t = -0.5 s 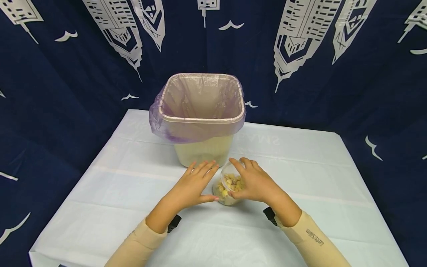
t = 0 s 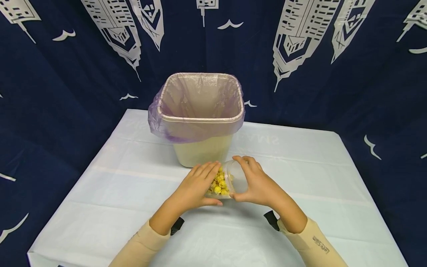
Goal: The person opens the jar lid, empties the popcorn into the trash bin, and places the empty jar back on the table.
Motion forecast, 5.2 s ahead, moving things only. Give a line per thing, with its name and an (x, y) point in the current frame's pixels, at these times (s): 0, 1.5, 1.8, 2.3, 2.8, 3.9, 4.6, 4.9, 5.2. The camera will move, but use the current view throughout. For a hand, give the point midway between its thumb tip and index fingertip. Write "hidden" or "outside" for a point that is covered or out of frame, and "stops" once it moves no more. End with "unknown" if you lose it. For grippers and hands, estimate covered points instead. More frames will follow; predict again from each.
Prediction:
clear round jar lid: (236, 179) (235, 181) (235, 180) (236, 182) (235, 179) (235, 177) (236, 180) (243, 179) (259, 177)
right hand: (236, 176) (240, 172) (236, 173) (234, 181) (237, 172) (238, 172) (236, 180) (242, 180) (257, 176)

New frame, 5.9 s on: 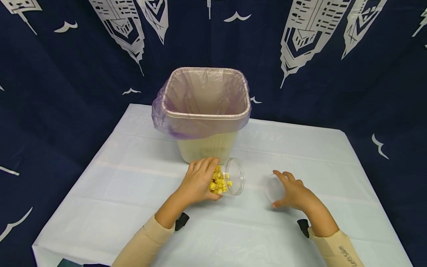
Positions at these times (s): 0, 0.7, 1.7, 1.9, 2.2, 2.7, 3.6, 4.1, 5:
clear plastic jar: (223, 178) (224, 179) (223, 179) (223, 179) (222, 179) (223, 180) (213, 167) (194, 146) (185, 67)
yellow popcorn: (220, 183) (220, 183) (220, 184) (220, 184) (220, 184) (220, 184) (209, 171) (192, 153) (181, 81)
right hand: (276, 188) (275, 195) (279, 129) (273, 119) (264, 103) (254, 96) (249, 99) stops

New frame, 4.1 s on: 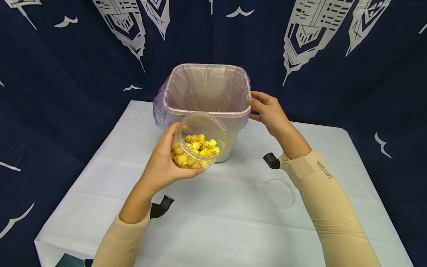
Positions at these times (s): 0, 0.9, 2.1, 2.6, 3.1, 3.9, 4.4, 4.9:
clear plastic jar: (196, 144) (187, 63) (190, 67) (191, 55) (190, 54) (198, 49) (211, 48) (227, 96)
yellow popcorn: (193, 151) (183, 78) (193, 79) (207, 100) hidden hidden hidden hidden
left hand: (198, 147) (189, 70) (192, 69) (210, 63) (209, 59) (202, 52) (209, 48) (225, 99)

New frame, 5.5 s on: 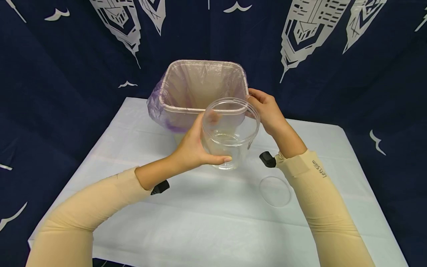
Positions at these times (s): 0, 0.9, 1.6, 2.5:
clear plastic jar: (229, 133) (229, 154) (230, 166) (230, 174)
left hand: (228, 135) (230, 155) (230, 167) (230, 173)

